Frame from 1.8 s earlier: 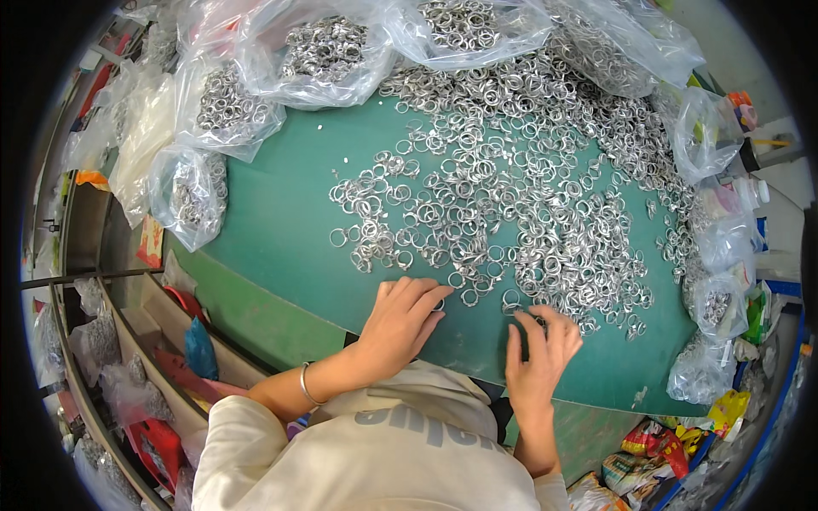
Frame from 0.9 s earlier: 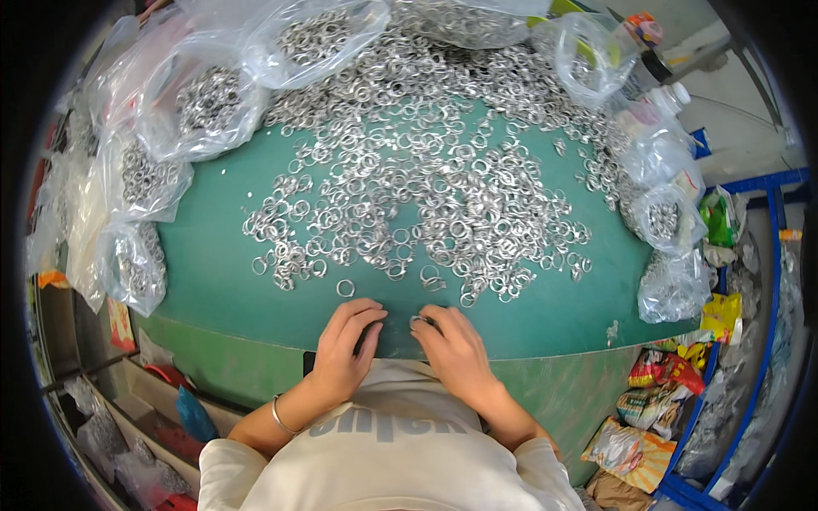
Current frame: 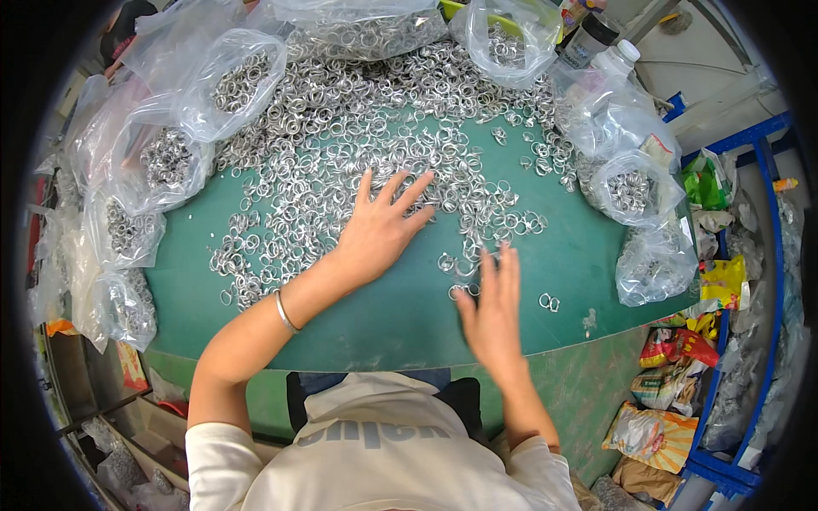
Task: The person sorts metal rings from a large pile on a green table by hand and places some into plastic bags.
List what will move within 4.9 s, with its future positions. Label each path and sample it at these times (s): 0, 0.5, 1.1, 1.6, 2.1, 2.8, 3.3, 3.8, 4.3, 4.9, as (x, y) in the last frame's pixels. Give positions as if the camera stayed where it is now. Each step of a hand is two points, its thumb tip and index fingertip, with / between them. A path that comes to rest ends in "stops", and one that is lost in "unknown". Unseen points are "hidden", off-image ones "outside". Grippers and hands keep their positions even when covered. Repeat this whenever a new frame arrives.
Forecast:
silver metal ring: hidden hidden (482, 253) (478, 255) (433, 314) stops
silver metal ring: hidden hidden hidden hidden (473, 237) (451, 306) stops
silver metal ring: hidden hidden hidden (528, 226) (528, 226) (528, 228) (531, 244) (539, 289) hidden hidden
silver metal ring: hidden hidden hidden hidden hidden (499, 261) (499, 261) (499, 261) (520, 270) (506, 245)
left hand: (413, 226)/(425, 211) (422, 305)/(443, 283) (428, 304)/(453, 281) (397, 290)/(420, 260) (434, 256)/(448, 236) (453, 245)/(466, 212) (425, 215)/(441, 205) (424, 239)/(449, 217) (456, 238)/(467, 217) (446, 260)/(458, 240)
right hand: (456, 292)/(484, 251) (499, 254)/(517, 222) (496, 259)/(503, 234) (482, 263)/(489, 247) (481, 253)/(484, 243) (528, 242)/(533, 227) (535, 252)/(538, 247) (531, 299)/(539, 290) (516, 278)/(521, 266) (508, 253)/(511, 246)

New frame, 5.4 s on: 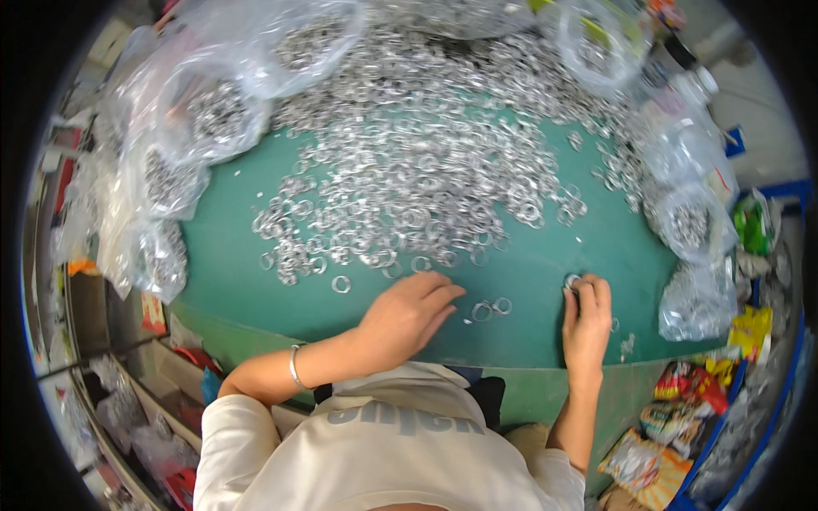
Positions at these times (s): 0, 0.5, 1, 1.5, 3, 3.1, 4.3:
small cluster of silver rings: hidden hidden hidden (229, 265) (213, 258) stops
left hand: (447, 310)/(463, 288) (283, 274)/(294, 255) (245, 263)/(231, 242) (253, 286)/(245, 266) (284, 234)/(284, 207) (283, 232)/(281, 203) (267, 268)/(261, 243)
right hand: (570, 293)/(575, 284) (418, 300)/(416, 282) (305, 228)/(305, 221) (256, 290)/(255, 279) (405, 241)/(405, 227) (402, 253)/(402, 242) (361, 271)/(356, 243)

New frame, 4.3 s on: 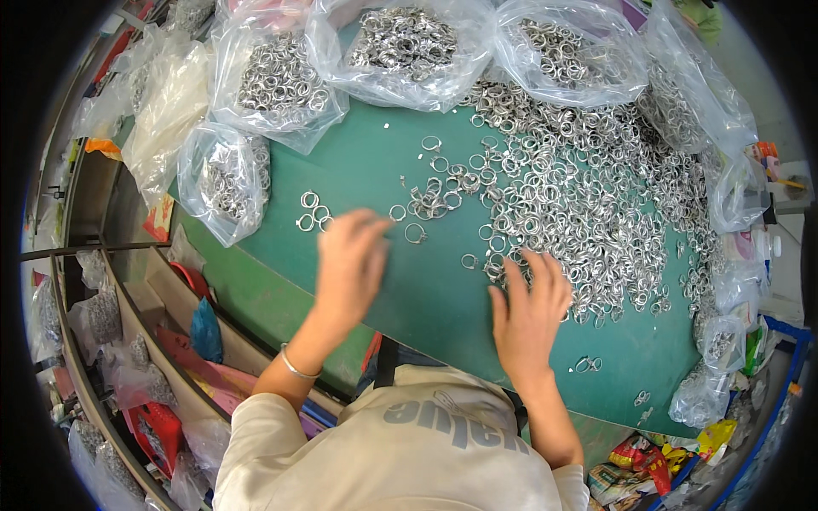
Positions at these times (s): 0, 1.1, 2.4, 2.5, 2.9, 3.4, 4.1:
left hand: (381, 249)/(392, 221) (472, 293)/(492, 275) (549, 340)/(573, 328) (554, 342)/(585, 326) (562, 309)/(589, 294) (579, 313)/(586, 311) (528, 50)/(525, 26)
right hand: (491, 293)/(503, 267) (580, 341)/(587, 332) (634, 379)/(638, 377) (640, 385)/(647, 383) (600, 320)/(616, 308) (599, 339)/(619, 325) (612, 313)/(622, 302)

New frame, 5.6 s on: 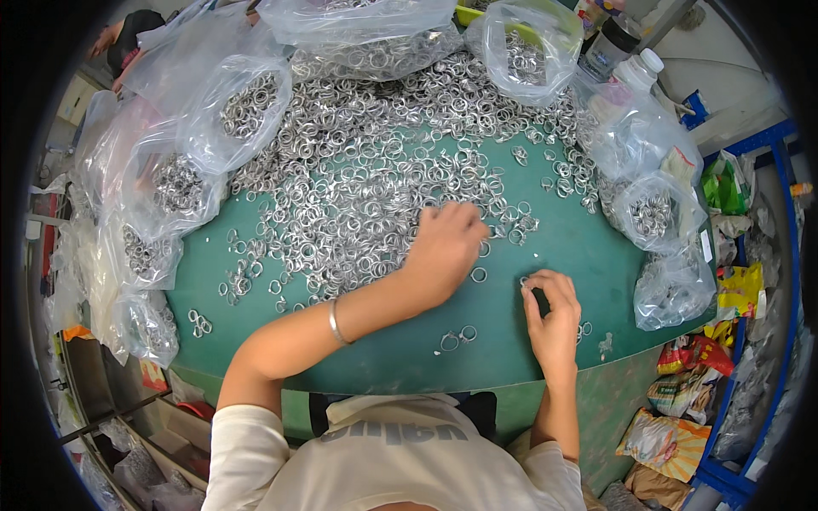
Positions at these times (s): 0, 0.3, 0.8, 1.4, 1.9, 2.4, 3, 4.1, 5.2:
silver metal ring: (525, 281) (522, 279) (517, 281) (519, 286) (479, 297) (509, 221) (534, 212) hidden hidden
left hand: (469, 247)/(480, 233) (420, 216)/(440, 196) (445, 246)/(450, 238) (407, 228)/(432, 206) (449, 250)/(462, 225) (477, 284)/(488, 268) (449, 280)/(458, 267) (445, 358)/(453, 320) (418, 341)/(425, 329)
right hand: (527, 292)/(531, 285) (523, 290)/(527, 283) (519, 292)/(523, 286) (521, 296)/(524, 290) (484, 304)/(491, 298) (510, 230)/(513, 222) (540, 220)/(540, 214) (558, 324)/(574, 300) (467, 322)/(466, 305)

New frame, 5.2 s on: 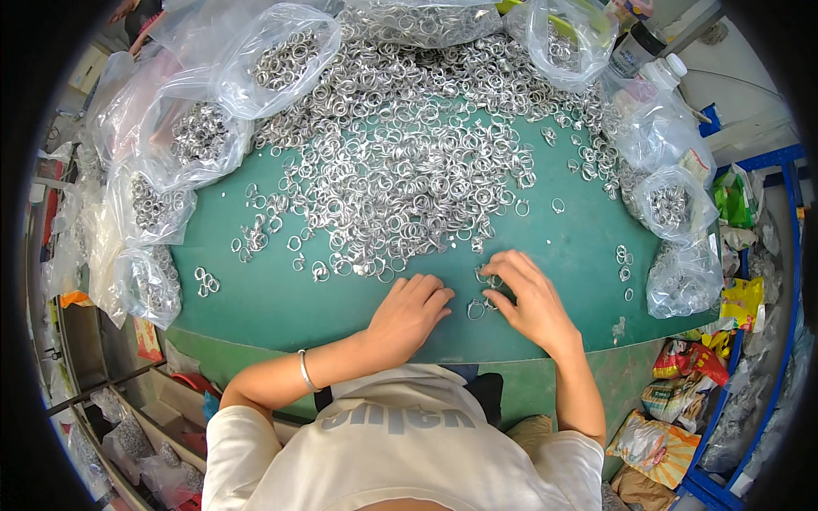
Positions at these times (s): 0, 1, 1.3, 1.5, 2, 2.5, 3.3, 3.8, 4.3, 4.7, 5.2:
small bunch of silver rings: hidden (522, 179) (527, 178) (532, 206) (540, 190) (540, 190) (545, 192) (544, 229) (543, 233) (543, 216) (379, 301)
left hand: (437, 310)/(446, 297) (445, 267)/(462, 244) (463, 257)/(488, 238) (444, 246)/(476, 227) (420, 203)/(459, 173) (432, 212)/(450, 185) (450, 241)/(466, 219) (448, 249)/(465, 228) (446, 254)/(463, 234) (447, 257)/(465, 235) (390, 271)/(418, 272)
right hand: (489, 292)/(490, 274) (511, 284)/(509, 264) (524, 194)/(528, 173) (536, 216)/(538, 208) (550, 208)/(556, 193) (560, 204)/(569, 180) (546, 192)/(546, 181) (538, 240)/(542, 224) (538, 239)/(542, 223) (534, 228)/(538, 210) (417, 307)/(404, 273)

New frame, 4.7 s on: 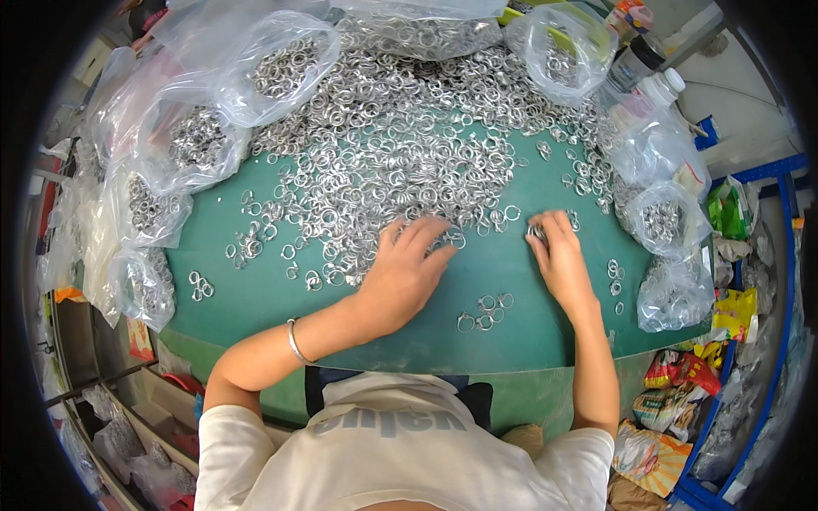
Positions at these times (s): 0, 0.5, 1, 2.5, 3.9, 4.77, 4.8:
small bunch of silver rings: (534, 231) (367, 313) (195, 277) (189, 280) stops
left hand: (438, 270)/(456, 249) (382, 283)/(409, 284) (211, 281)/(201, 268) (339, 231)/(349, 202) (307, 183)/(310, 156) (327, 256)/(337, 243) (339, 264)/(350, 251)
right hand: (525, 242)/(530, 224) (407, 319)/(395, 285) (402, 318)/(390, 299) (401, 223)/(370, 185) (390, 224)/(369, 206) (463, 223)/(461, 213) (452, 233)/(451, 222)

